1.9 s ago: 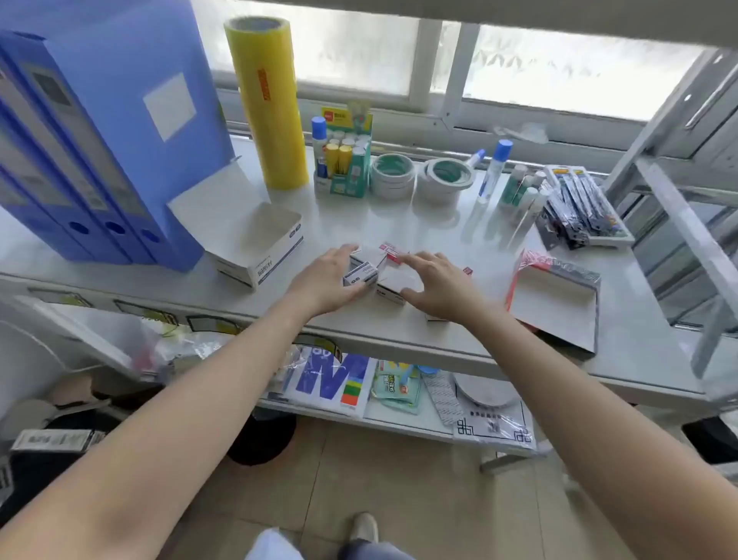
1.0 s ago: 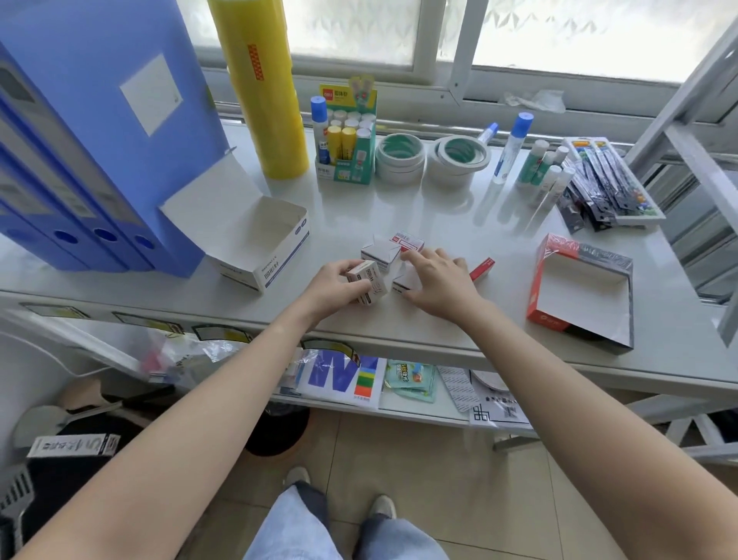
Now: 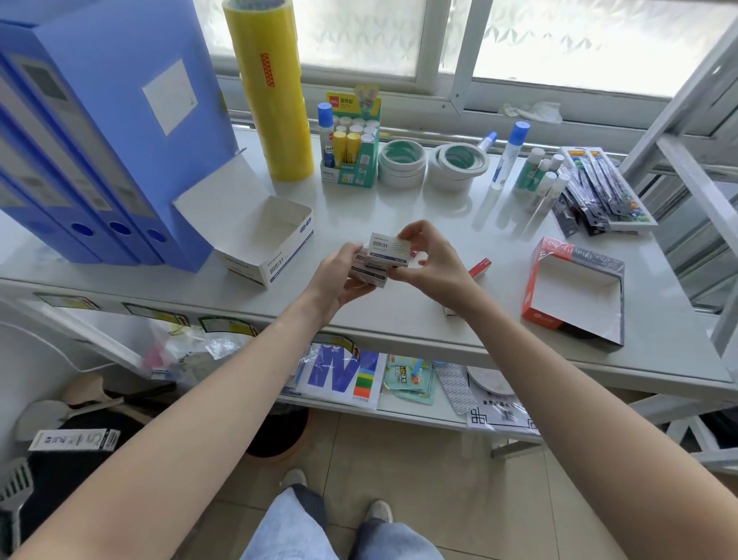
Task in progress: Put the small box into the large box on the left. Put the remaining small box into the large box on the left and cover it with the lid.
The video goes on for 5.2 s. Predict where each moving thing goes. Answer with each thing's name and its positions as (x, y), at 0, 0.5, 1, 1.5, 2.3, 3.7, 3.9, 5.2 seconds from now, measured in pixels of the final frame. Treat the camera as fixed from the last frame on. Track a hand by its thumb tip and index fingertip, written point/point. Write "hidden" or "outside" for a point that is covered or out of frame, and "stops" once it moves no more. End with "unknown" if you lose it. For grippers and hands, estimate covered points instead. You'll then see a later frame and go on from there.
large white paper clip carton with lid: (264, 237) (264, 237) (263, 223) (299, 244) (317, 242) (307, 238) stops
small white paper clip box: (368, 271) (352, 264) (317, 234) (307, 229) hidden (284, 249) (290, 251) (280, 254)
small white paper clip box: (389, 249) (356, 244) (327, 216) (316, 211) (287, 244) (284, 236) (282, 235) (276, 236)
small white paper clip box: (380, 249) (380, 249) (380, 249) (380, 249) (380, 249) (380, 249) (380, 249) (414, 254)
left hand: (361, 244)/(380, 255) (355, 238)/(366, 248) (288, 230)/(283, 219) (289, 272)/(307, 260) (284, 261)/(280, 244) (275, 249)/(273, 235) (279, 240)/(253, 217) (410, 260)/(417, 235)
right hand: (390, 270)/(399, 240) (350, 270)/(356, 232) (320, 240)/(333, 219) (311, 236)/(321, 213) (294, 253)/(290, 228) (297, 247)/(298, 234) (301, 240)/(300, 226) (448, 273)/(456, 261)

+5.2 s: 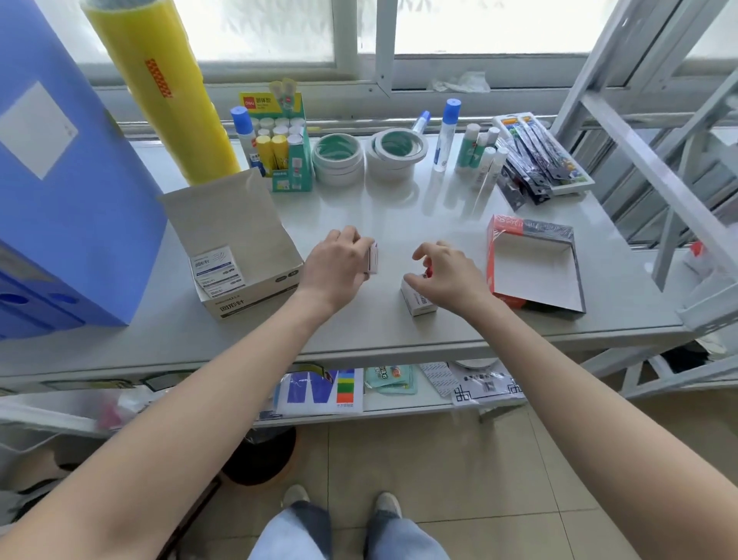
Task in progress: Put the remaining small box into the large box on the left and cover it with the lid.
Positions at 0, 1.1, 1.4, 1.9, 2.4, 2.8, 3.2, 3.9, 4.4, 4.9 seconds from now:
small white paper clip box: (369, 259) (360, 293) (352, 290) (363, 302) (358, 301) (354, 300) (321, 247) (221, 279) (219, 285) (224, 292)
small white paper clip box: (417, 297) (384, 267) (371, 273) (360, 278) (358, 283) (354, 282) (327, 227) (221, 257) (215, 263) (224, 272)
left hand: (365, 266)/(368, 239) (388, 315)/(366, 261) (383, 296)/(367, 258) (360, 291)/(346, 271) (358, 306)/(343, 285) (349, 304)/(340, 270) (270, 257)/(271, 214) (173, 271)/(193, 268) (188, 277)/(214, 276) (186, 274)/(220, 283)
right hand: (408, 274)/(414, 258) (359, 270)/(385, 254) (351, 249)/(378, 260) (375, 284)/(358, 262) (369, 297)/(359, 274) (357, 302)/(364, 281) (326, 251)/(336, 229) (224, 286)/(223, 258) (221, 293)/(217, 264) (225, 297)/(216, 255)

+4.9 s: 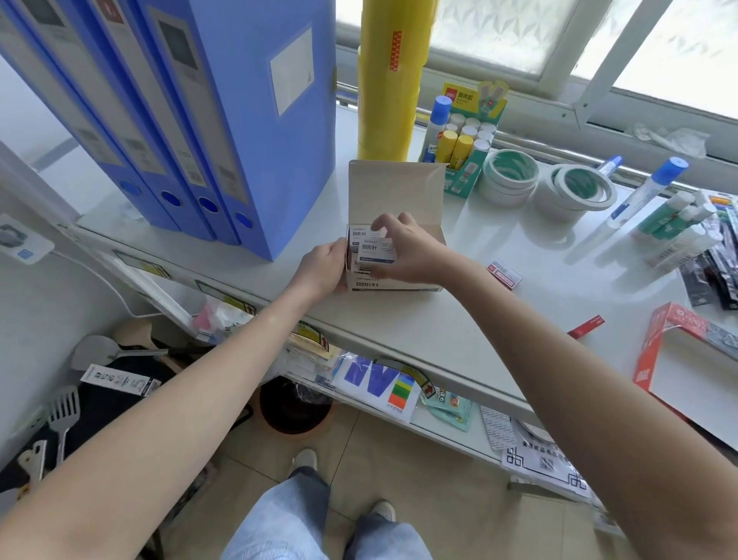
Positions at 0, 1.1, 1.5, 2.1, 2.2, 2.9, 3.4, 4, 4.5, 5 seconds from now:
left hand: (342, 237)/(361, 256) (352, 246)/(363, 259) (359, 247)/(361, 241) (353, 181)/(343, 162) (358, 172)/(346, 155) (365, 201)/(366, 197) (359, 256)/(363, 235) (357, 264)/(365, 246) (355, 263)/(352, 234) (354, 237)/(362, 235)
right hand: (369, 274)/(372, 230) (381, 248)/(395, 269) (393, 256)/(405, 269) (443, 196)/(455, 176) (444, 196)/(467, 164) (423, 220)/(442, 187) (418, 257)/(418, 239) (422, 266)/(419, 249) (425, 263)/(439, 231) (425, 244)/(423, 236)

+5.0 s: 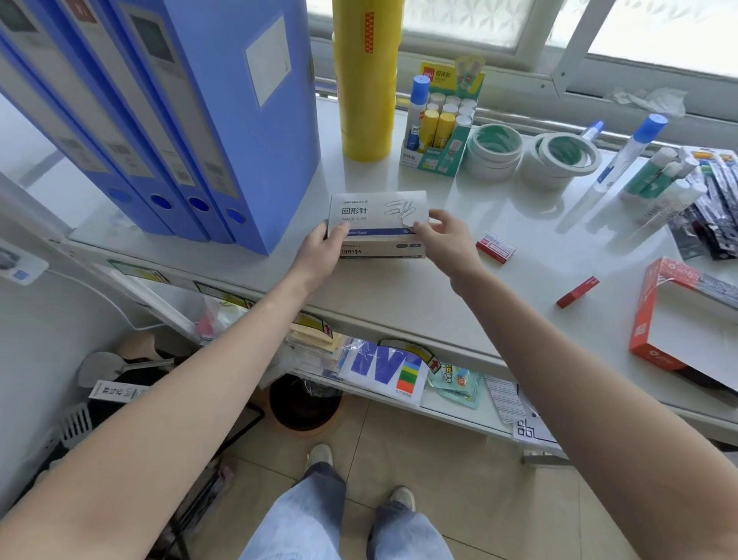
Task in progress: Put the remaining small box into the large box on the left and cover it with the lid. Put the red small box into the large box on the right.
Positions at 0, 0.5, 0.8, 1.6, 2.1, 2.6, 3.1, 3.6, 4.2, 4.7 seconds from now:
large white paper clip carton with lid: (378, 224) (357, 208) stops
small red staple box: (578, 291) (578, 291) (578, 291) (578, 291) (581, 287) (595, 260) (592, 254) (584, 257) (589, 269) (635, 290)
small red staple box: (496, 248) (496, 248) (496, 248) (496, 248) (496, 248) (496, 248) (496, 248) (498, 257) (547, 243) (581, 266)
left hand: (347, 222)/(355, 221) (331, 210)/(333, 200) (340, 209)/(324, 185) (557, 299)/(551, 266) (578, 289)/(570, 262) (582, 259)/(589, 242) (587, 267)/(589, 245) (490, 262)/(504, 249) (525, 225)/(554, 239) (586, 260)/(582, 248)
right hand: (417, 223)/(415, 216) (388, 210)/(393, 208) (395, 206)/(409, 202) (615, 289)/(604, 256) (643, 311)/(618, 272) (607, 286)/(613, 242) (588, 246)/(582, 256) (581, 254)/(575, 258) (602, 255)/(578, 265) (636, 281)/(626, 281)

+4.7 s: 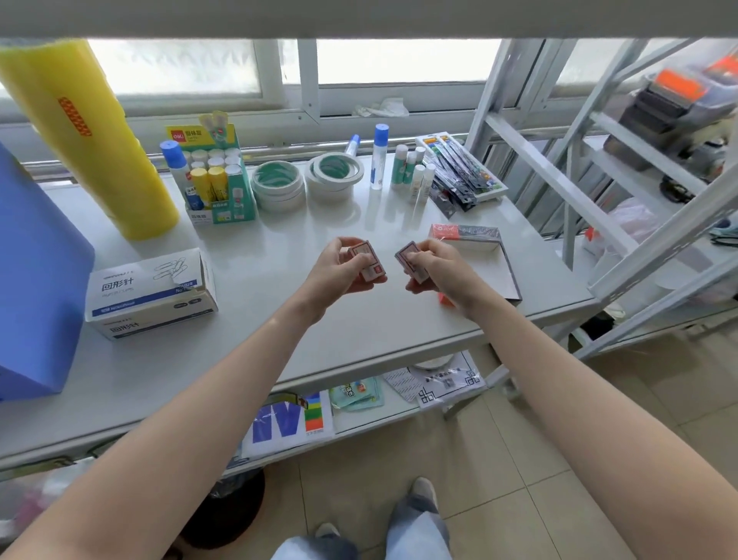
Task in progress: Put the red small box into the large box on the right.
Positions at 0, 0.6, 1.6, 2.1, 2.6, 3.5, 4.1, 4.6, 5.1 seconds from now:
small red staple box: (412, 262) (488, 244) (444, 245) (425, 246) (431, 250) (426, 255) (426, 254) (414, 258) (323, 265)
small red staple box: (368, 262) (459, 252) (427, 255) (404, 256) (401, 260) (398, 259) (398, 258) (387, 261) (291, 270)
large open red and black box: (479, 263) (479, 263) (446, 273) (422, 277) (420, 278) (418, 278) (419, 276) (406, 277) (315, 284)
left hand: (370, 255)/(366, 246) (448, 241)/(442, 247) (424, 275)/(422, 251) (397, 277)/(389, 255) (410, 257)/(375, 241) (401, 259)/(374, 243) (403, 258)/(370, 241) (375, 283)/(372, 256) (284, 290)/(267, 251)
right hand: (409, 255)/(404, 258) (462, 248)/(470, 256) (429, 255)/(434, 265) (409, 258)/(413, 262) (426, 260)/(428, 246) (424, 260)/(428, 250) (440, 253)/(427, 233) (434, 263)/(429, 254) (348, 267)/(341, 258)

